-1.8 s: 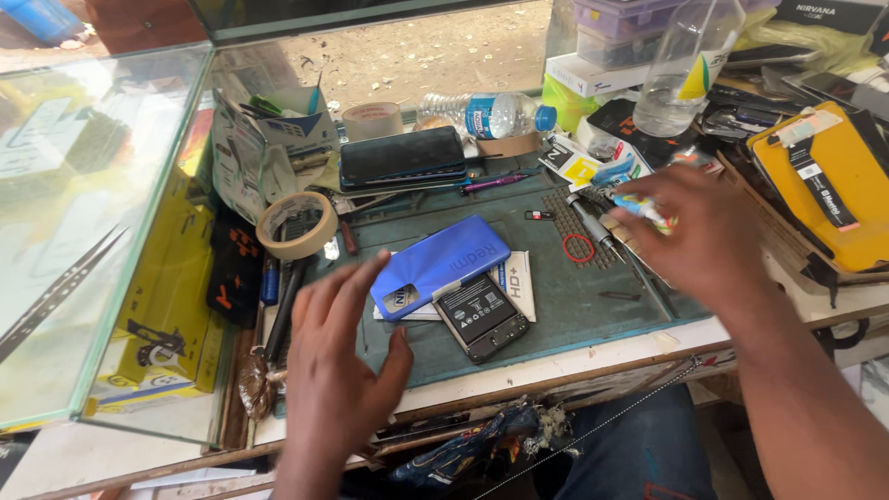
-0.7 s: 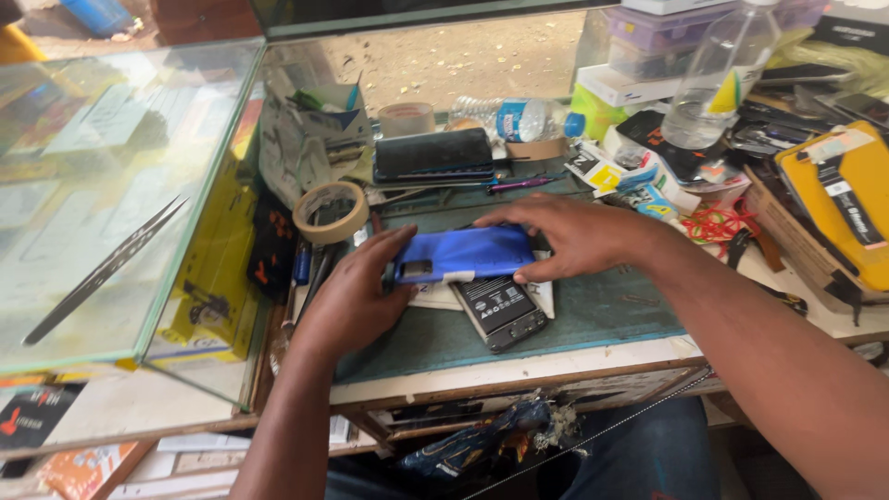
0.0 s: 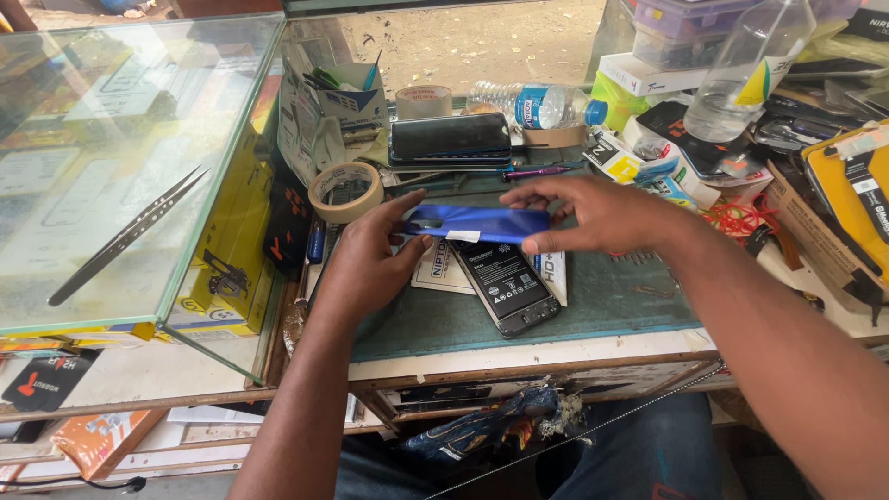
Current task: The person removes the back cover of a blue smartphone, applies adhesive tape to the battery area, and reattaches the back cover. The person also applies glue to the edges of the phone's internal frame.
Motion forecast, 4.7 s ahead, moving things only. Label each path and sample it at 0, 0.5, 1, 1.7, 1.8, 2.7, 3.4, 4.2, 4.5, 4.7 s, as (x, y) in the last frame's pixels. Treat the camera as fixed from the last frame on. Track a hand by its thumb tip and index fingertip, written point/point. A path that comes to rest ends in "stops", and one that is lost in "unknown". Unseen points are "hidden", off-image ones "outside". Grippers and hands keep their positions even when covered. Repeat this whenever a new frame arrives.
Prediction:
blue phone back cover: (475, 224) (491, 260) (498, 267) (490, 266) (491, 267) (521, 252) (508, 268) (514, 271) (522, 264) (519, 271)
black smartphone body: (500, 278) hidden hidden hidden hidden (517, 268) (508, 278) (514, 278) stops
small white sticker: (463, 236) (460, 262) (463, 267) (463, 271) (464, 271) (492, 255) (490, 275) (497, 281) (504, 269) (501, 278)
left hand: (428, 243)/(418, 190) (425, 242)/(463, 192) (440, 239)/(468, 197) (440, 245)/(461, 179) (439, 246)/(459, 175) (464, 274)/(505, 252) (414, 291)/(509, 234) (450, 275)/(514, 232) (439, 282)/(502, 229) (436, 281)/(505, 229)
right hand: (524, 253)/(503, 202) (487, 332)/(523, 241) (487, 337)/(522, 250) (501, 319)/(535, 237) (502, 318)/(539, 232) (542, 296)/(562, 236) (551, 319)/(544, 253) (557, 331)/(554, 268) (564, 321)/(560, 262) (562, 329)/(558, 270)

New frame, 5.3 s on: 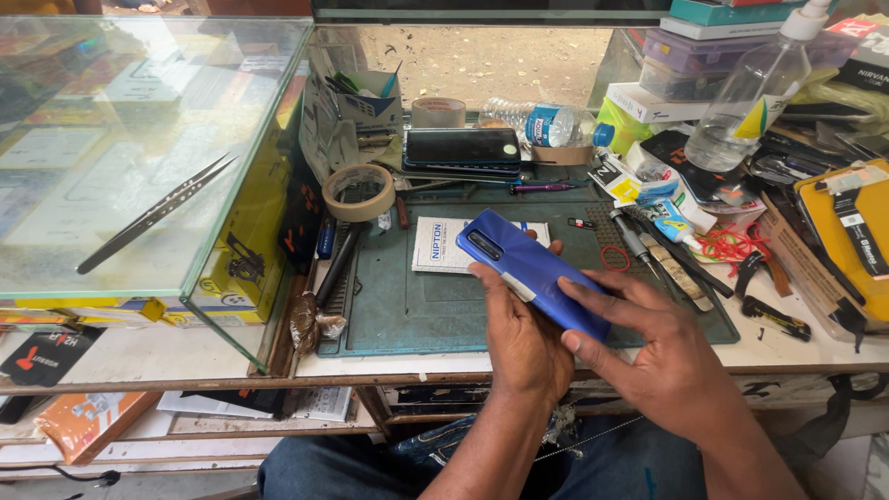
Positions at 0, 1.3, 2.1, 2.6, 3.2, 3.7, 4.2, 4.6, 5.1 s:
blue phone back cover: (533, 275) (575, 353) (598, 424) (574, 419) (523, 390) (539, 312) (557, 300) (541, 291) (540, 284)
black smartphone body: (529, 282) (572, 355) (598, 424) (574, 419) (523, 390) (539, 312) (555, 302) (540, 293) (539, 287)
small white sticker: (518, 287) (541, 337) (559, 406) (528, 407) (472, 375) (520, 321) (544, 291) (524, 281) (496, 262)
left hand: (473, 271)/(530, 237) (576, 341)/(582, 309) (601, 426)/(632, 385) (568, 422)/(597, 368) (506, 381)/(536, 309) (561, 317)/(508, 262) (590, 296)/(478, 244) (567, 280)/(485, 251) (510, 258)/(544, 269)
right hand: (570, 344)/(569, 283) (620, 309)/(597, 253) (614, 320)/(575, 332) (590, 331)/(577, 365) (556, 380)/(587, 422) (579, 406)/(573, 306) (620, 382)/(610, 316) (597, 338)/(602, 288) (581, 329)/(585, 273)

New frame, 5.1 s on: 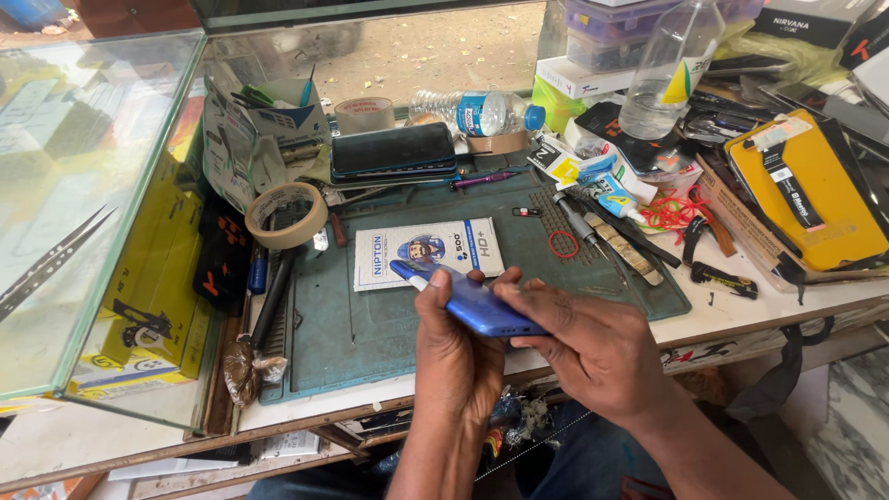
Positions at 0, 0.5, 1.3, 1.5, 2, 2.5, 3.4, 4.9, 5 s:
blue phone back cover: (468, 299) (463, 296) (427, 322) (430, 324) (438, 325) (463, 327) (534, 292) (529, 299) (529, 298)
black smartphone body: (468, 301) (463, 299) (428, 309) (432, 310) (438, 312) (460, 312) (534, 292) (505, 280) (504, 280)
small white sticker: (420, 282) (406, 283) hidden hidden hidden hidden (474, 299) (526, 311) (525, 310)
left hand: (434, 275)/(478, 276) (411, 278)/(482, 258) (370, 304)/(434, 287) (376, 304)/(435, 290) (395, 324)/(443, 293) (424, 320)/(471, 297) (527, 328)/(493, 290) (505, 359)/(453, 241) (503, 359)/(456, 243)
right hand: (515, 342)/(507, 284) (552, 376)/(557, 289) (488, 381)/(505, 332) (493, 379)/(508, 333) (476, 378)/(488, 301) (475, 359)/(494, 273) (583, 297)/(572, 274) (547, 303)/(553, 284) (544, 305)/(552, 287)

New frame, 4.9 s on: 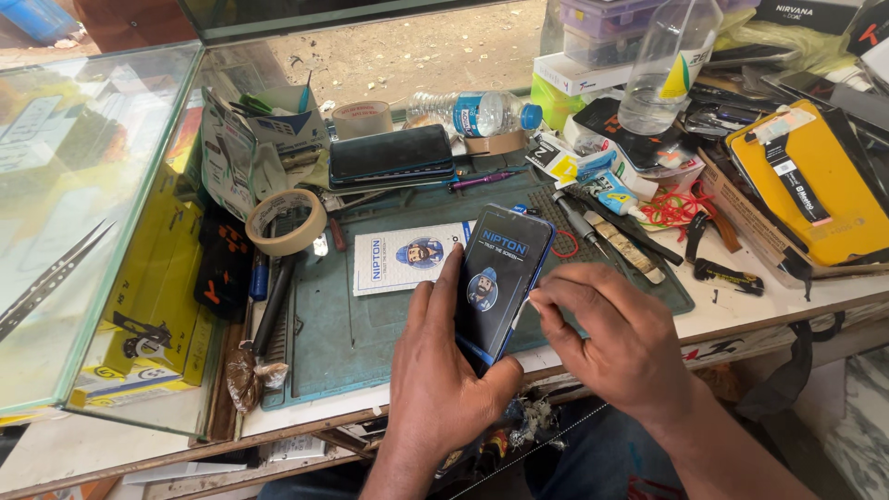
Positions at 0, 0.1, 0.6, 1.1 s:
blue phone back cover: (522, 303) (521, 302) (494, 278) (465, 262)
black smartphone body: (497, 285) (496, 284) (479, 278) (461, 262)
small white sticker: (518, 315) (517, 315) (511, 340) hidden
left hand: (498, 364)/(445, 246) (496, 364)/(448, 248) (484, 347)/(454, 257) (468, 334)/(452, 259)
right hand: (539, 307)/(544, 288) (536, 309)/(543, 291) (528, 340)/(536, 327) (512, 293)/(528, 294)

